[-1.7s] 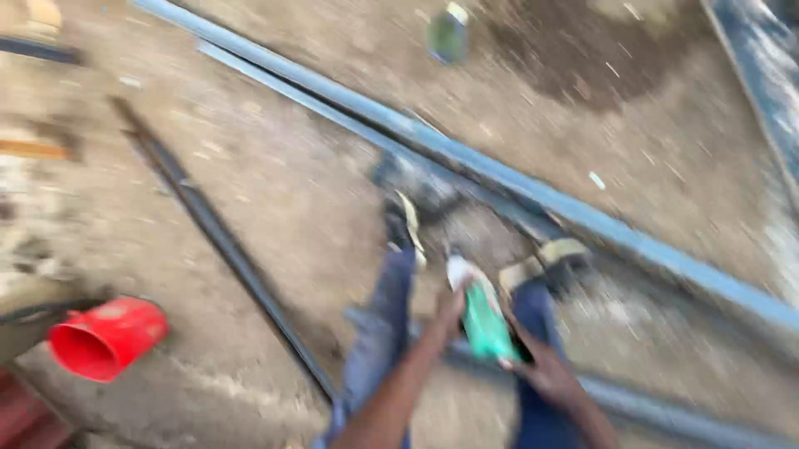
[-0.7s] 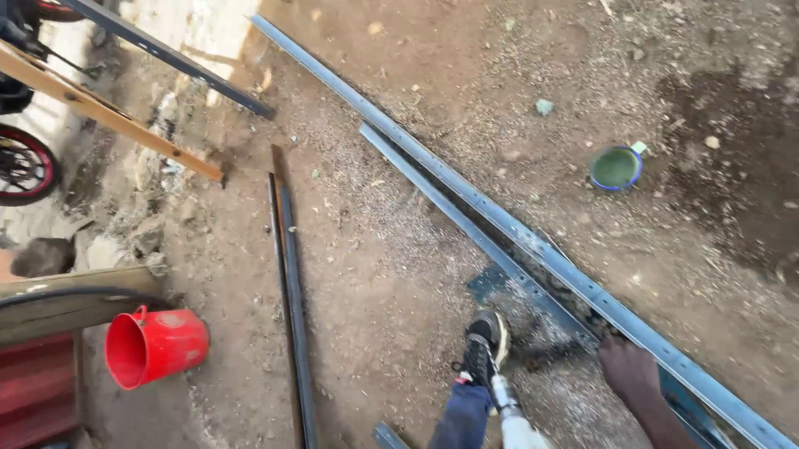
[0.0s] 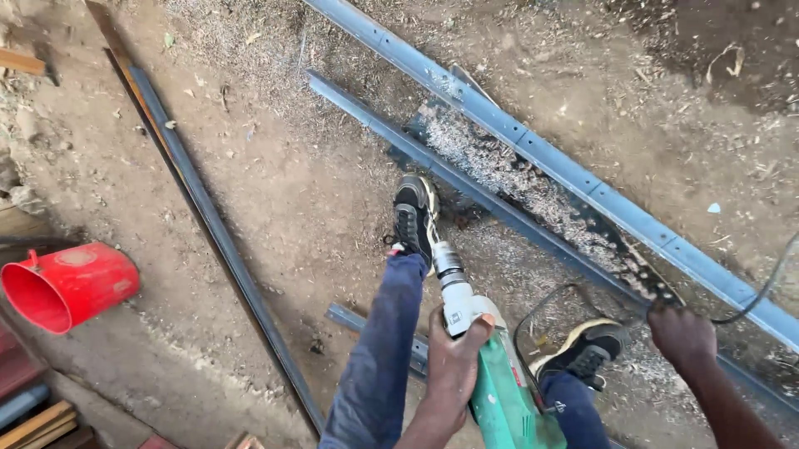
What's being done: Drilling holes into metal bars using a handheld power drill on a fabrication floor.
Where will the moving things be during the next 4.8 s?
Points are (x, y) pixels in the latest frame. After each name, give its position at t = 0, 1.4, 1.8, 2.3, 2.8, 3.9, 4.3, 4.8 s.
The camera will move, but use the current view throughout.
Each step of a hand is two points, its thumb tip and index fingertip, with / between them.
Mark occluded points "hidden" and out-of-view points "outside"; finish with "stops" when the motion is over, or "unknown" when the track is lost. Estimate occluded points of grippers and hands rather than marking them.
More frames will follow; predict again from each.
green corded power drill: (492, 372) (472, 352) (471, 349) (483, 368) (483, 364) (543, 404) (537, 375) (532, 357)
dark steel angle bar: (649, 309) (634, 301) (638, 302) (647, 306) (670, 307) stops
left hand: (487, 319)/(461, 300) (477, 318)/(464, 295) (476, 315)/(465, 298) (486, 317)/(463, 299) (482, 310)/(461, 296) (551, 354)/(517, 341) (541, 323)/(529, 329) (533, 300)/(531, 310)
right hand: (663, 331)/(663, 317) (572, 255)/(561, 251) (588, 267)/(580, 265) (601, 279)/(597, 272) (602, 269)/(620, 267) outside/(582, 411) (546, 448)/(580, 395) (527, 439)/(572, 377)

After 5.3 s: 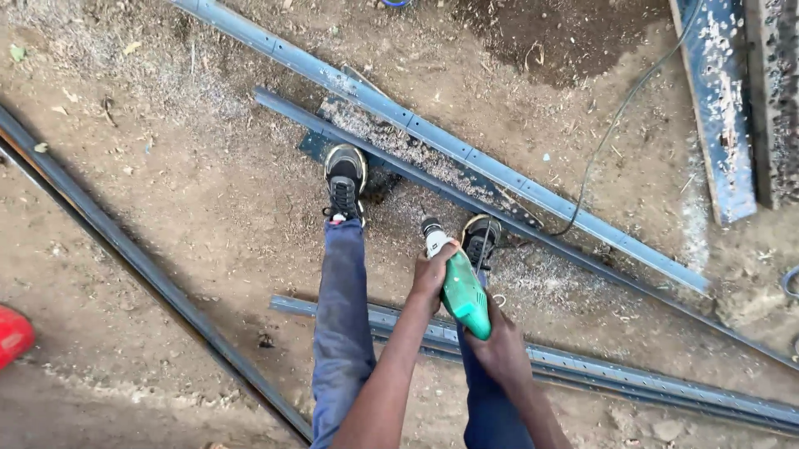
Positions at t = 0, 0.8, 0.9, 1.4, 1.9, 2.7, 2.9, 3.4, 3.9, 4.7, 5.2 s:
green corded power drill: (459, 281) (482, 249) (482, 251) (476, 248) (476, 250) (475, 249) (469, 249) (453, 241) (457, 236) (453, 231) (461, 236)
left hand: (457, 242)/(439, 249) (485, 214)/(466, 226) (484, 215)/(462, 227) (475, 212)/(471, 227) (477, 215)/(472, 226) (477, 213)/(471, 226) (468, 214)/(453, 223) (447, 238)/(429, 240) (460, 226)/(437, 225) (428, 225)/(425, 229) (454, 228)/(433, 227)
right hand: (465, 326)/(485, 285) (486, 293)/(510, 263) (485, 295)/(509, 264) (478, 290)/(501, 260) (478, 292)/(502, 263) (475, 289)/(503, 263) (467, 289)/(492, 262) (450, 297)/(466, 267) (462, 284)/(471, 262) (460, 276)/(473, 255) (448, 290)/(472, 251)

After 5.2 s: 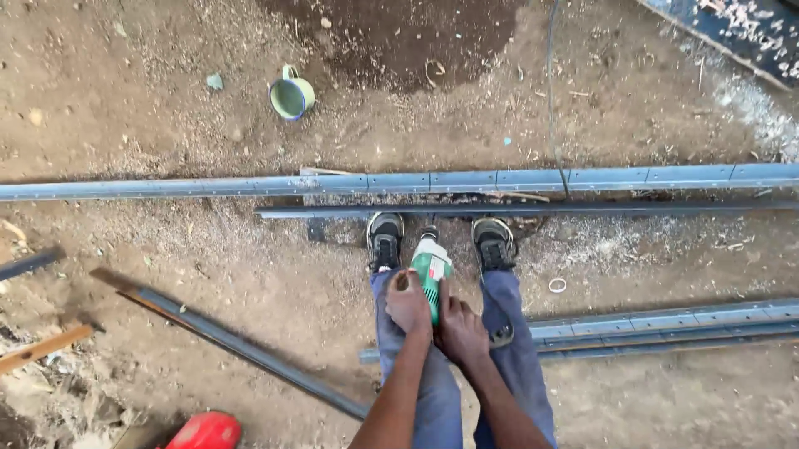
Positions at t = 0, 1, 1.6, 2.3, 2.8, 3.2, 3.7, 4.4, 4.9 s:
green corded power drill: (431, 268) (427, 267) (425, 267) (432, 259) (440, 258) stops
left hand: (416, 268)/(406, 270) (426, 274)/(411, 273) (396, 275)/(401, 276) (402, 266)/(406, 267) (414, 264)/(414, 265) (435, 264)/(433, 259) (437, 262)/(437, 259) (432, 256)/(433, 253) (427, 254)/(430, 251)
right hand: (439, 319)/(445, 278) (437, 319)/(444, 277) (445, 317)/(443, 280) (447, 304)/(447, 274) (446, 306)/(450, 274) (452, 306)/(451, 281) (459, 304)/(457, 272) stops

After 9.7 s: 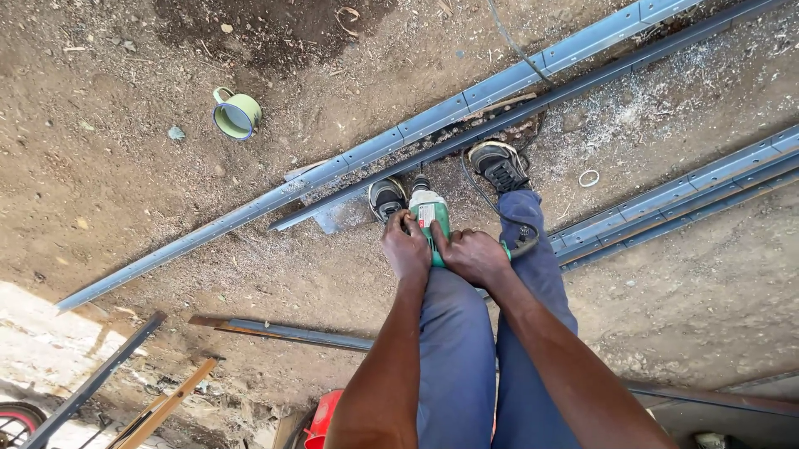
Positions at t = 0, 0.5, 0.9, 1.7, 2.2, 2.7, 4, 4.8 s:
green corded power drill: (429, 217) (430, 218) (431, 218) (431, 217) (430, 217) (429, 238) (421, 250) (422, 248)
left hand: (408, 223)/(412, 217) (407, 221)/(411, 214) (407, 222)/(412, 215) (408, 223)/(412, 216) (409, 224)/(413, 217) (443, 222)/(424, 223) (421, 239)/(413, 233) (420, 239)/(408, 235)
right hand: (456, 246)/(436, 222) (457, 246)/(434, 220) (457, 244)/(434, 220) (460, 244)/(436, 221) (461, 240)/(436, 222) (462, 270)/(443, 236) (447, 283)/(429, 240) (452, 281)/(431, 241)

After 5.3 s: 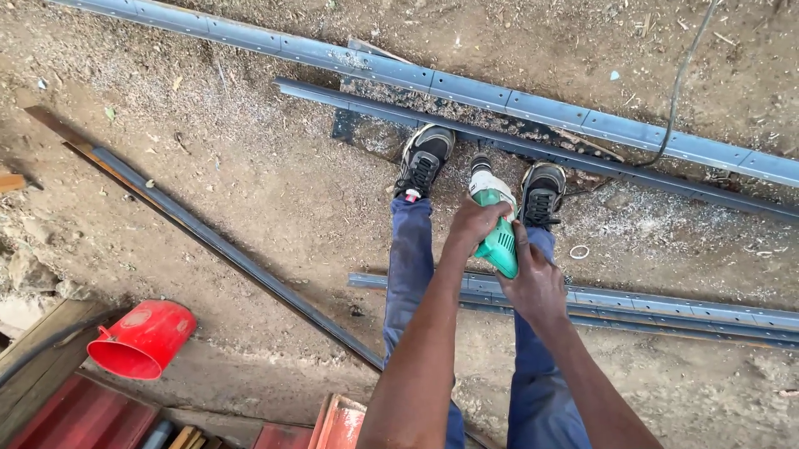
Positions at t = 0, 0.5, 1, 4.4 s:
green corded power drill: (493, 221) (495, 217) (494, 222) (453, 152)
left hand: (515, 212)/(473, 197) (513, 209)/(473, 195) (515, 210)/(471, 195) (331, 106)/(346, 117)
right hand: (501, 271)/(516, 221) (501, 271)/(517, 217) (503, 272)/(518, 220) (386, 184)/(383, 149)

